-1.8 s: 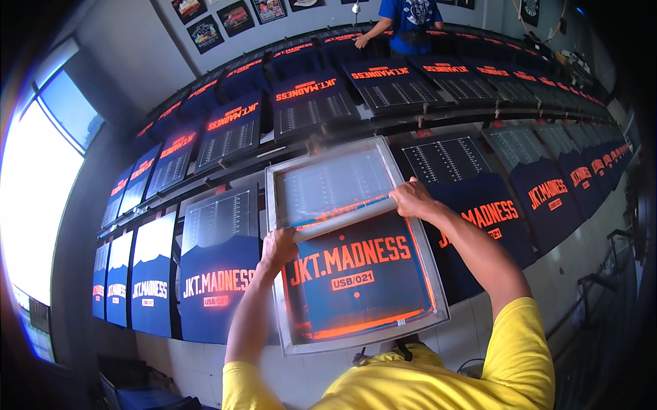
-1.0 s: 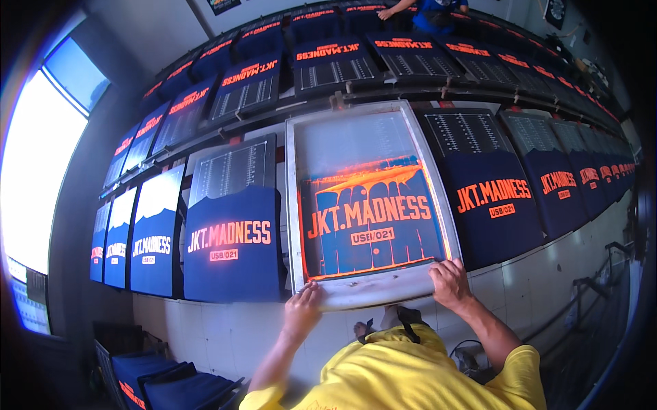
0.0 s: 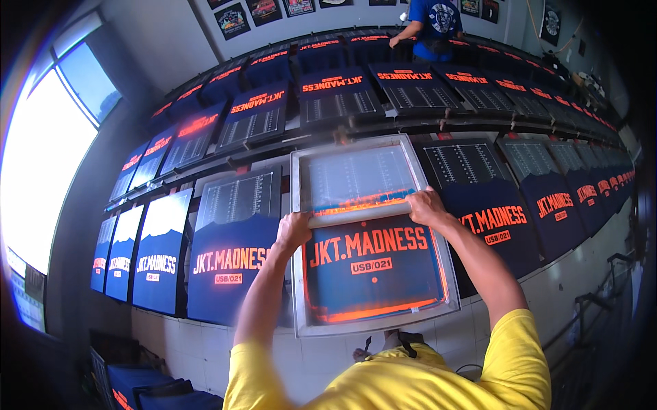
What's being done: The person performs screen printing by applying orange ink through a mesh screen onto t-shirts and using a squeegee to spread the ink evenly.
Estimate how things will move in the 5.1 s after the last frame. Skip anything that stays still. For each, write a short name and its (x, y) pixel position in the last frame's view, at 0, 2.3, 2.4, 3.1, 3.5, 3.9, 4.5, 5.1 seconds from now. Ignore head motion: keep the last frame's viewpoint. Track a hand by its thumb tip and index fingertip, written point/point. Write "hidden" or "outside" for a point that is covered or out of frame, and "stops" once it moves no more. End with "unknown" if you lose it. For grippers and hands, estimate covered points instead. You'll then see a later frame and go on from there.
metal-framed mesh printing screen: (368, 232) (368, 232) (368, 232) (368, 232) (368, 232) (365, 233) (260, 275) (212, 296)
long silver squeegee: (359, 214) (374, 310) (373, 311) (374, 318) (374, 318) (374, 323) (290, 369) (253, 371)
left hand: (304, 228)/(308, 220) (318, 326)/(322, 312) (318, 330)/(324, 314) (289, 301)/(292, 301) (287, 298)/(293, 302) (274, 297)/(283, 308) (191, 364)/(203, 367) (179, 372)/(190, 373)
right hand: (415, 208)/(411, 205) (430, 307)/(430, 301) (423, 317)/(428, 303) (448, 264)/(447, 255) (446, 268)/(446, 258) (463, 264)/(449, 256) (354, 300)/(346, 288) (280, 300)/(281, 292)

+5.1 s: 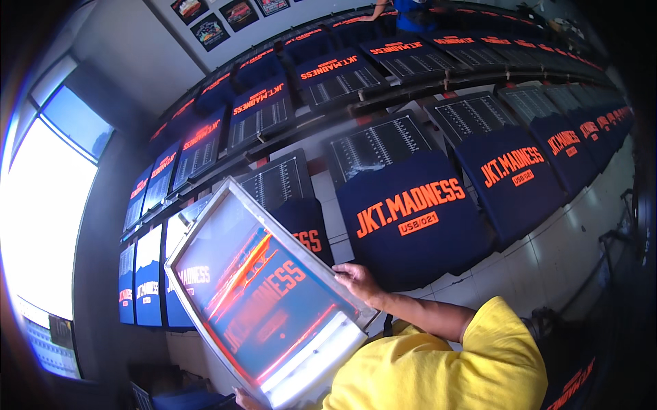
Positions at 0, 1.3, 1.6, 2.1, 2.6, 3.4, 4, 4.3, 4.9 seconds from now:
metal-framed mesh printing screen: (259, 290) (272, 240) (273, 239) (274, 238) (274, 238) (270, 242) (268, 245) (268, 245) (263, 240)
long silver squeegee: (313, 362) (295, 312) (298, 311) (304, 309) (306, 311) (296, 316) (290, 308) (282, 308) (273, 237)
left hand: (231, 380)/(242, 379) (225, 297)/(234, 304) (228, 296)/(236, 302) (236, 297)/(239, 298) (235, 296)/(239, 298) (230, 295)/(235, 299) (273, 340)/(285, 343) (284, 325)/(300, 329) (294, 326)/(297, 334)
right hand: (336, 276)/(333, 269) (365, 253)/(366, 246) (368, 252)/(368, 244) (370, 251)/(369, 245) (376, 248)/(376, 243) (357, 259)/(355, 248) (309, 320)/(296, 307) (292, 312)/(288, 307) (291, 238)/(283, 233)

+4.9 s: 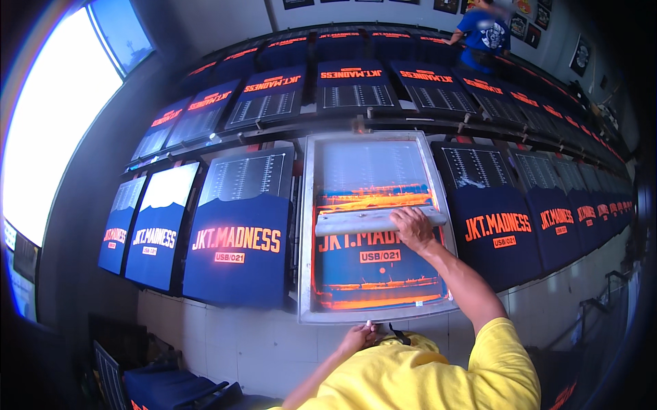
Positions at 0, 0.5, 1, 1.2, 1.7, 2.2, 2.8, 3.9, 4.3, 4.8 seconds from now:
long silver squeegee: (378, 220) (377, 208) (374, 192) (373, 193) (375, 206) (368, 205) (383, 267) (381, 245) (381, 303) (386, 288)
right hand: (399, 226)/(394, 219) (394, 212)/(393, 204) (394, 199)/(392, 184) (392, 200)/(391, 185) (393, 211)/(390, 200) (388, 208)/(382, 203) (403, 263)/(404, 258) (400, 252)/(400, 244) (405, 304)/(402, 300) (408, 290)/(408, 284)

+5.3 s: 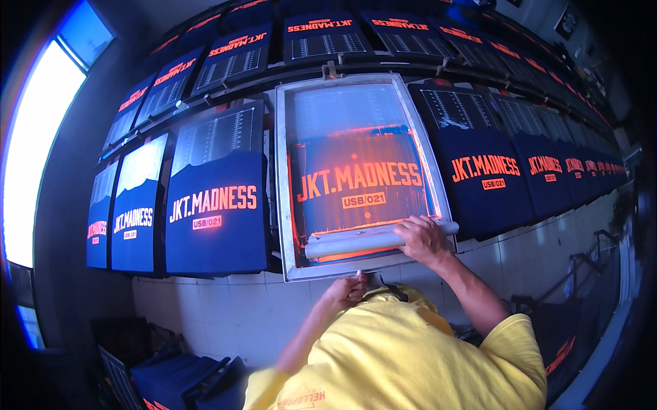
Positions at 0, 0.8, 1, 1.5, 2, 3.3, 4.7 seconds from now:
long silver squeegee: (378, 240) (380, 255) (377, 252) (378, 254) (377, 253) (376, 259) (376, 248)
left hand: (360, 278)/(360, 278) (359, 274)/(358, 279) (359, 276)/(357, 280) (359, 277)/(358, 280) (359, 277)/(358, 280) (277, 250)/(277, 245) (311, 267)/(316, 249)
right hand: (401, 240)/(400, 230) (404, 254)/(402, 250) (404, 253)/(401, 245) (404, 254)/(402, 249) (401, 251)/(400, 248) (445, 212)/(445, 199) (438, 246)/(434, 233)

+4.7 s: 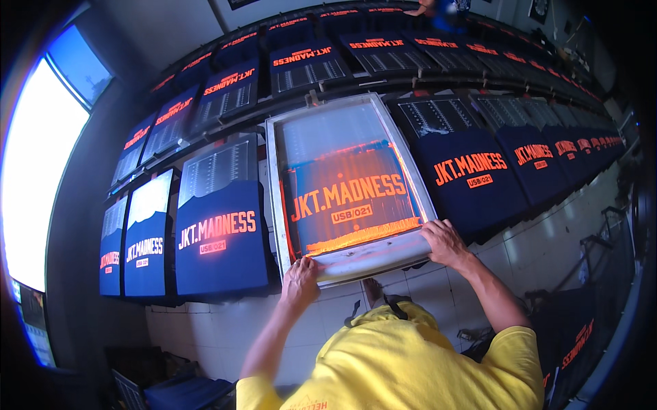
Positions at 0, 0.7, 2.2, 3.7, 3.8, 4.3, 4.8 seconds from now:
long silver squeegee: (368, 257) (366, 242) (365, 247) (367, 244) (369, 249) (359, 209) (346, 168)
left hand: (309, 281)/(312, 263) (306, 260)/(313, 251) (308, 262)/(313, 252) (307, 265)/(311, 252) (307, 271)/(312, 255) (301, 232)/(307, 217) (293, 188)/(298, 183)
right hand: (429, 249)/(423, 237) (427, 234)/(422, 229) (426, 233)/(421, 231) (429, 237)/(422, 228) (430, 241)/(423, 233) (418, 199)/(411, 193) (402, 157)/(396, 154)

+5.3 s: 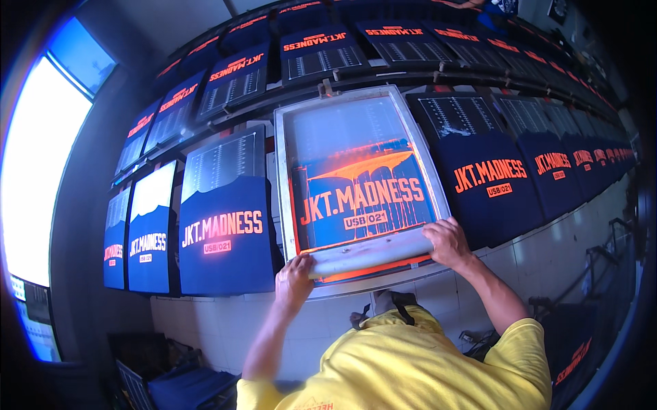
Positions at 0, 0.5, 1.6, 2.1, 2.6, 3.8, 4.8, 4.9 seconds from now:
long silver squeegee: (370, 253) (360, 222) (376, 255) (364, 201) (357, 168) (377, 272) stops
left hand: (305, 273)/(310, 260) (298, 238)/(304, 225) (312, 276)/(317, 261) (302, 218)/(308, 205) (294, 187)/(301, 178) (319, 295)/(323, 274) (285, 266)/(287, 266) (285, 266)/(288, 267)
right hand: (435, 239)/(427, 233) (423, 212)/(418, 207) (439, 243)/(432, 236) (424, 190)/(418, 186) (418, 156)/(414, 154) (438, 278)/(433, 257) (450, 220)/(449, 218) (450, 220)/(450, 218)

